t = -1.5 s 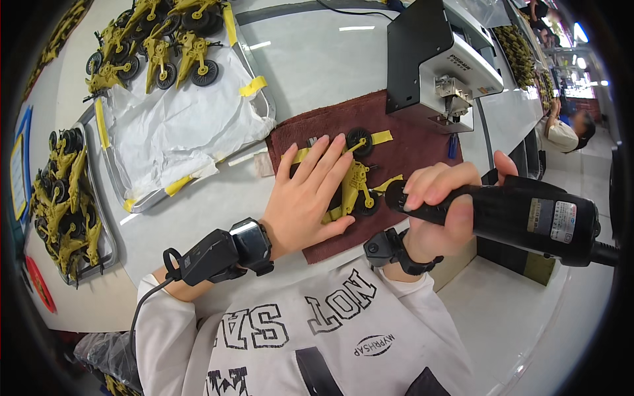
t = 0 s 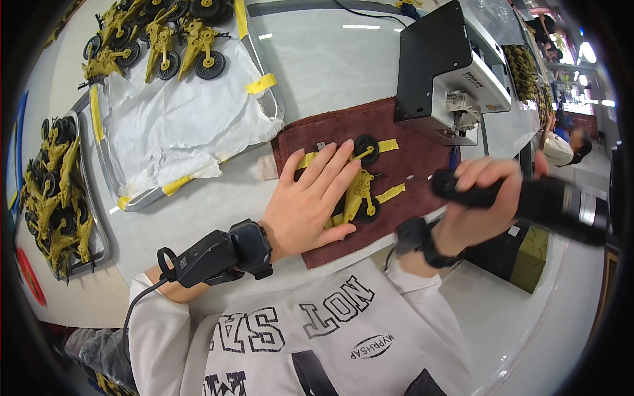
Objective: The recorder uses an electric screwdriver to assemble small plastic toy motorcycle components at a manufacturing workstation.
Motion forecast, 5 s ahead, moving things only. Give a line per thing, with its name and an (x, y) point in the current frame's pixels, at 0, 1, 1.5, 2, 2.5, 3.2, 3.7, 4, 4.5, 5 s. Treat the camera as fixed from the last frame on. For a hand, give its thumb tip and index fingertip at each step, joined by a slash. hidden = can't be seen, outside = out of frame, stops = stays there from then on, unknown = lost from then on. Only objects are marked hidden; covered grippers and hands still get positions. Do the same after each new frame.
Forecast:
black electric screwdriver: (523, 201) (511, 205) (546, 146) (552, 178) (535, 158) (473, 186) (493, 211) (489, 209) (486, 214) (520, 213)
right hand: (524, 178)/(545, 148) (489, 185)/(531, 135) (529, 115)/(549, 105) (558, 146)/(578, 141) (525, 127)/(543, 118) (488, 182)/(482, 119) (531, 217)/(531, 153) (526, 213)/(524, 146) (522, 220)/(523, 155) (546, 213)/(562, 167)

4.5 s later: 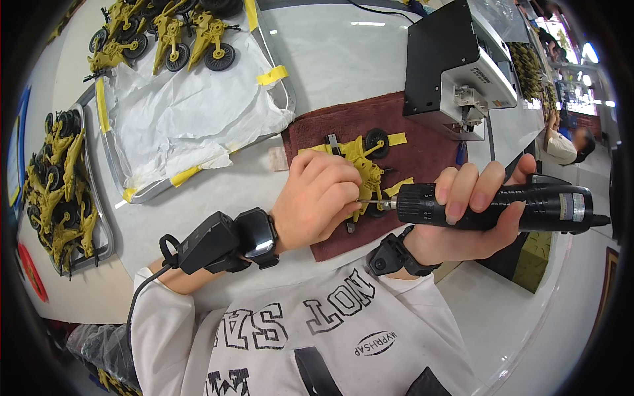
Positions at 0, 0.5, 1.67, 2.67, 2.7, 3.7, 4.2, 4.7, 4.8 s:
black electric screwdriver: (495, 207) (527, 207) (526, 171) (496, 245) (495, 242) (556, 132) (478, 280) (465, 262) (477, 267)
left hand: (352, 200)/(354, 196) (368, 221)/(382, 170) (357, 223)/(373, 172) stops
right hand: (530, 213)/(530, 151) (553, 206)/(568, 163) (509, 142)/(541, 116) (454, 228)/(501, 187) (452, 223)/(499, 185) (538, 94)/(560, 95) (426, 279)/(512, 236) (393, 230)/(448, 191) (438, 253)/(502, 203)

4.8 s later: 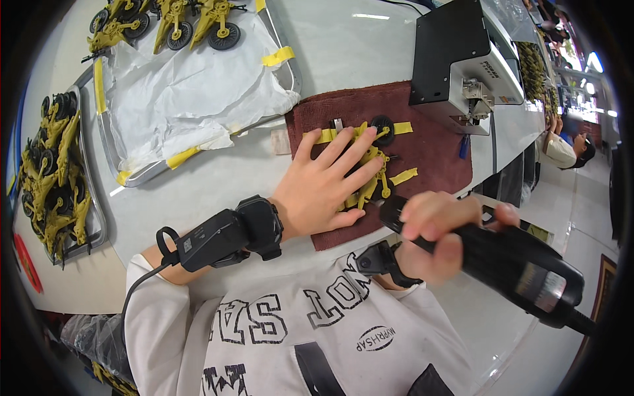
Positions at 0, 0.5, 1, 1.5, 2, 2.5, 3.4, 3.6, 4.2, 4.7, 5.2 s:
black electric screwdriver: (485, 257) (480, 240) (480, 231) (478, 223) (484, 226) (489, 236) (489, 240) (488, 228) (486, 245) (488, 239) (488, 236)
left hand: (357, 211)/(380, 161) (361, 211)/(379, 160) (363, 209)/(379, 161) (364, 209)/(379, 160) (360, 204)/(370, 169) (348, 189)/(350, 187) (343, 187)/(352, 181) (345, 184)/(354, 177) (352, 198)/(360, 190) (354, 196)/(361, 190) (358, 194)/(360, 187)
right hand: (446, 242)/(510, 193) (413, 211)/(471, 166) (464, 269)/(483, 153) (467, 284)/(485, 150) (491, 287)/(497, 160) (503, 287)/(519, 185) (502, 290)/(522, 190) (498, 277)/(505, 171) (508, 298)/(532, 205) (506, 288)/(522, 195) (508, 282)/(522, 193)

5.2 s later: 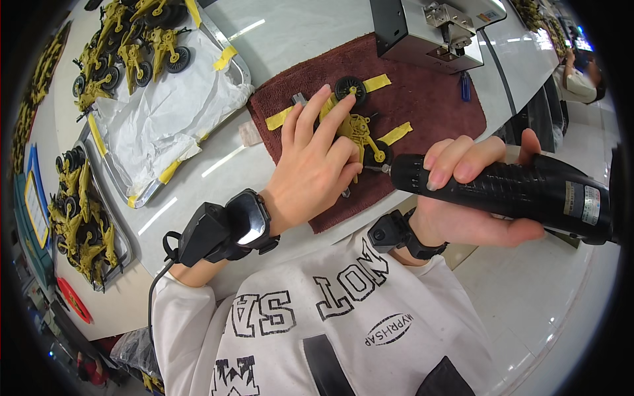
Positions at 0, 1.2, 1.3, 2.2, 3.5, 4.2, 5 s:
black electric screwdriver: (505, 188) (496, 213) (497, 208) (489, 205) (505, 126) (515, 144) (518, 146)
yellow toy motorcycle: (353, 133) (352, 137) (352, 137) (353, 138) (94, 158) hidden hidden
left hand: (350, 167)/(346, 158) (357, 184)/(358, 136) (360, 184)/(359, 136) (356, 182)/(356, 132) (130, 188)/(69, 169) (143, 90)/(134, 47) (129, 92)/(114, 54)
right hand: (541, 249)/(536, 120) (510, 289)/(524, 124) (516, 284)/(525, 122) (482, 298)/(511, 122) (517, 113)/(536, 106) (510, 131)/(528, 112) (511, 135)/(529, 108)

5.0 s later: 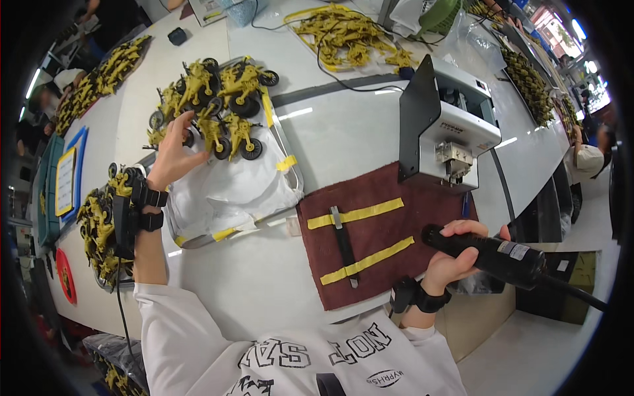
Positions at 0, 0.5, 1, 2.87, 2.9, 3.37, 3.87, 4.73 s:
black electric screwdriver: (487, 254) (485, 251) (487, 247) (539, 170) (536, 164) (520, 209) (532, 158) (527, 152)
yellow toy motorcycle: (211, 131) (208, 139) (355, 252) (365, 243) (366, 243) (366, 243) hidden hidden
left hand: (200, 155)/(194, 114) (200, 160)/(200, 116) (342, 276)/(356, 219) (365, 276)/(370, 221) stops
right hand: (476, 249)/(506, 221) (476, 247)/(506, 217) (484, 246)/(510, 215) (570, 166)/(557, 132) (567, 156)/(553, 127) (548, 215)/(537, 159) (549, 142)/(540, 123) (536, 134)/(526, 125)

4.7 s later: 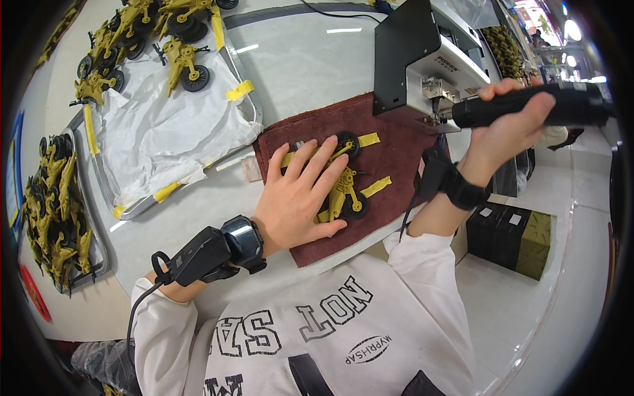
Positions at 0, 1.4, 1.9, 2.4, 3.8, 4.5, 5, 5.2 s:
black electric screwdriver: (530, 108) (473, 192) (463, 181) (473, 201) (472, 208) (441, 155) (529, 153) (534, 106)
right hand: (546, 95)/(528, 82) (505, 251)/(495, 134) (461, 238)/(454, 131) (525, 255)/(516, 143) (523, 265)/(513, 144) (435, 214)/(413, 90) (578, 188)/(559, 119) (563, 100)/(547, 78)

